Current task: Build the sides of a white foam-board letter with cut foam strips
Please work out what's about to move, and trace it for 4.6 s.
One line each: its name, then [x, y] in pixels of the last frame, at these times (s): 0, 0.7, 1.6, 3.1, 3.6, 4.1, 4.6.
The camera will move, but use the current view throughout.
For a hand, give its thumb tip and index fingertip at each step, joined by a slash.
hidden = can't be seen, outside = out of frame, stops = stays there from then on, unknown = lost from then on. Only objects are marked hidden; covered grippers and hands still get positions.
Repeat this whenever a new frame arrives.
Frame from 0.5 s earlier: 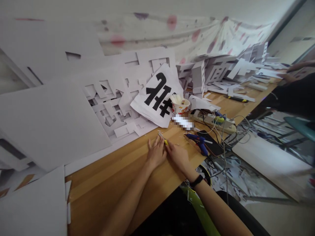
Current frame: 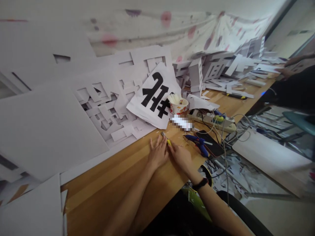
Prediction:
yellow utility knife: [168, 142] [169, 142] [223, 174] [173, 139] [174, 136] [171, 139] [176, 135]
left hand: [165, 151]/[167, 139] [162, 148]/[168, 139] [181, 155]/[178, 146] [174, 154]/[178, 142] [176, 149]/[178, 139] [174, 153]/[177, 141] [175, 149]/[179, 140]
right hand: [169, 146]/[170, 142] [170, 147]/[171, 143] [224, 183]/[222, 168] [178, 146]/[178, 143] [175, 145]/[178, 145] [172, 149]/[175, 147] [174, 145]/[177, 145]

